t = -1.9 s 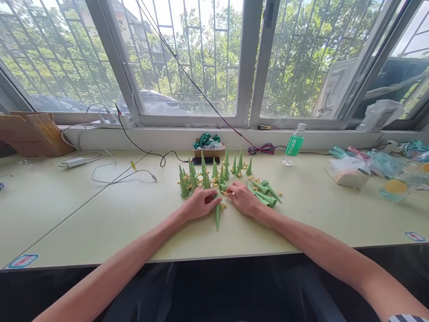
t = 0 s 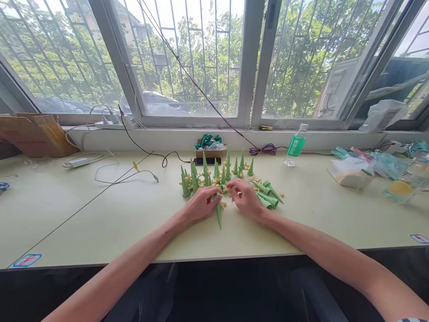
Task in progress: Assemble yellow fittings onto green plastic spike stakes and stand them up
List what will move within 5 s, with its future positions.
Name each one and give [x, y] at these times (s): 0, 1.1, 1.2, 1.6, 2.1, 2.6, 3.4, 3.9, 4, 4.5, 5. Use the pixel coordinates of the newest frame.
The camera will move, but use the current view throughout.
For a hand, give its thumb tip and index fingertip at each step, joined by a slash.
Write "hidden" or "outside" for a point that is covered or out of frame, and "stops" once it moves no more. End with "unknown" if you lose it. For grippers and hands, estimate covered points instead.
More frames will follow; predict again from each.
green plastic spike cone: [219, 212] [218, 201] stops
left hand: [221, 197]/[223, 196] [216, 190]/[219, 189] [216, 190]/[220, 189] [217, 189]/[220, 189] [217, 191]/[221, 189] [218, 192]/[222, 190] [219, 192]/[222, 191] [223, 203]/[227, 195] stops
right hand: [229, 189]/[226, 190] [227, 191]/[224, 192] [226, 192]/[224, 193] [226, 193]/[223, 193] [225, 191]/[227, 198] [224, 194]/[226, 203] [223, 195]/[225, 201] [225, 192]/[230, 208] [224, 193]/[230, 209] stops

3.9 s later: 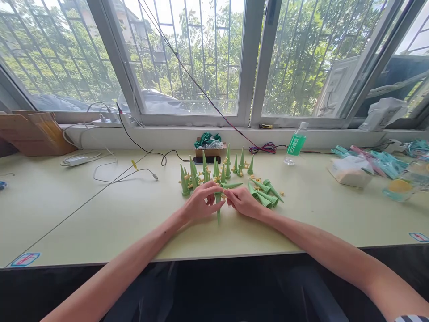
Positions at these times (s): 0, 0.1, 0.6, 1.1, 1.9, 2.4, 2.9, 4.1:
green plastic spike cone: [219, 203] [218, 204] [217, 203] [217, 203] [217, 204] [217, 204] [217, 204] [224, 196]
right hand: [224, 191]/[230, 207] [224, 192]/[230, 207] [222, 195]/[232, 209] [223, 195]/[233, 206] [223, 195]/[232, 206] [223, 196]/[232, 207] [223, 197]/[230, 205] [229, 184]/[233, 197]

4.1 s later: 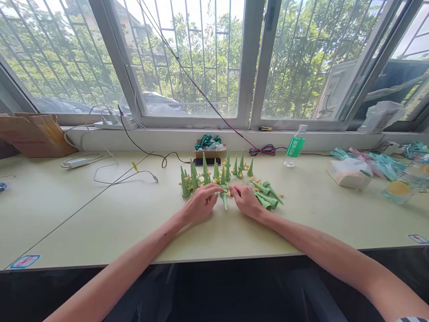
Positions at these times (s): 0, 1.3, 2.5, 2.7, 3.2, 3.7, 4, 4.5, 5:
green plastic spike cone: [225, 198] [217, 189] [209, 186] stops
left hand: [219, 197]/[226, 193] [218, 196]/[212, 204] [220, 202]/[223, 203] [220, 203]/[227, 199] [221, 203]/[228, 199] [222, 203]/[228, 200] [222, 203]/[228, 201] [221, 202]/[227, 202] [221, 202]/[224, 204]
right hand: [229, 186]/[233, 199] [232, 190]/[229, 185] [238, 188]/[231, 187] [237, 186]/[232, 187] [238, 183]/[235, 184] [238, 189]/[236, 187] [239, 189]/[234, 188] [234, 194]/[231, 194] [245, 181]/[245, 181]

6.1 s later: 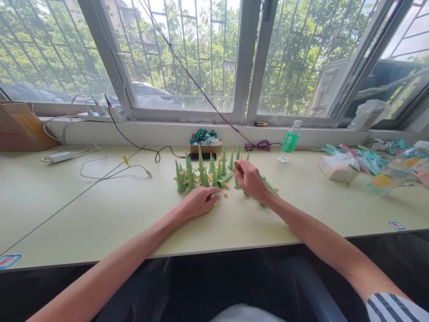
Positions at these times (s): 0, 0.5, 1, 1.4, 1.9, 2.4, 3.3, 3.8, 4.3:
green plastic spike cone: [237, 177] [219, 189] [218, 188] stops
small yellow fitting: hidden hidden hidden [250, 180] [249, 178] [245, 169] [223, 184] stops
left hand: [220, 196]/[223, 194] [220, 198]/[217, 197] [219, 197]/[210, 201] [220, 194]/[210, 198] [220, 192]/[209, 197] [219, 190]/[213, 196] [219, 195]/[219, 193] [220, 196]/[221, 195] [221, 192]/[219, 192]
right hand: [235, 169]/[233, 167] [226, 179]/[224, 180] [251, 175]/[250, 177] [254, 185]/[254, 185] [253, 184]/[253, 185] [245, 173]/[247, 176] [222, 184]/[225, 187] stops

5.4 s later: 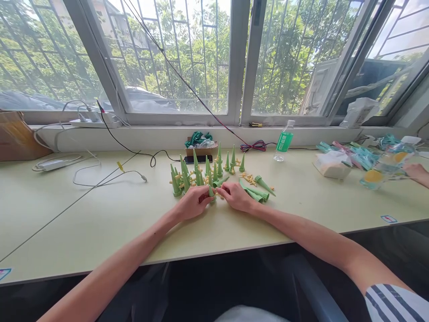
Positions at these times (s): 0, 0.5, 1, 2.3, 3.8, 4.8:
green plastic spike cone: [211, 191] [210, 189] [212, 188] [215, 181] [213, 185] [214, 187]
left hand: [213, 197]/[213, 199] [213, 193]/[212, 195] [213, 193]/[215, 190] [211, 184]/[209, 195] [210, 183]/[213, 206] [217, 196]/[209, 196]
right hand: [216, 188]/[225, 197] [216, 189]/[221, 198] [218, 186]/[223, 198] [223, 181]/[226, 191] [221, 184]/[228, 194] [221, 184]/[229, 195]

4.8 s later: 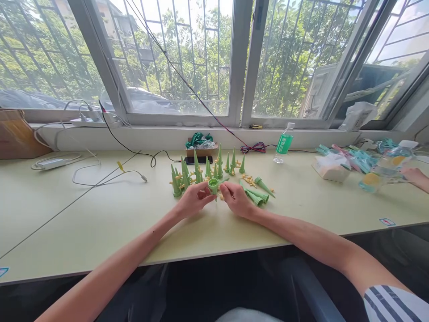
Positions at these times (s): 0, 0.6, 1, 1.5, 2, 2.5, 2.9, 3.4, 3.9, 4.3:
left hand: [217, 197]/[209, 197] [212, 187]/[215, 204] [214, 194]/[209, 201] [213, 189]/[211, 188] [212, 186]/[213, 206] [217, 197]/[214, 197] [212, 184]/[211, 202] [211, 185]/[216, 205] [215, 194]/[212, 199] [216, 196]/[216, 193]

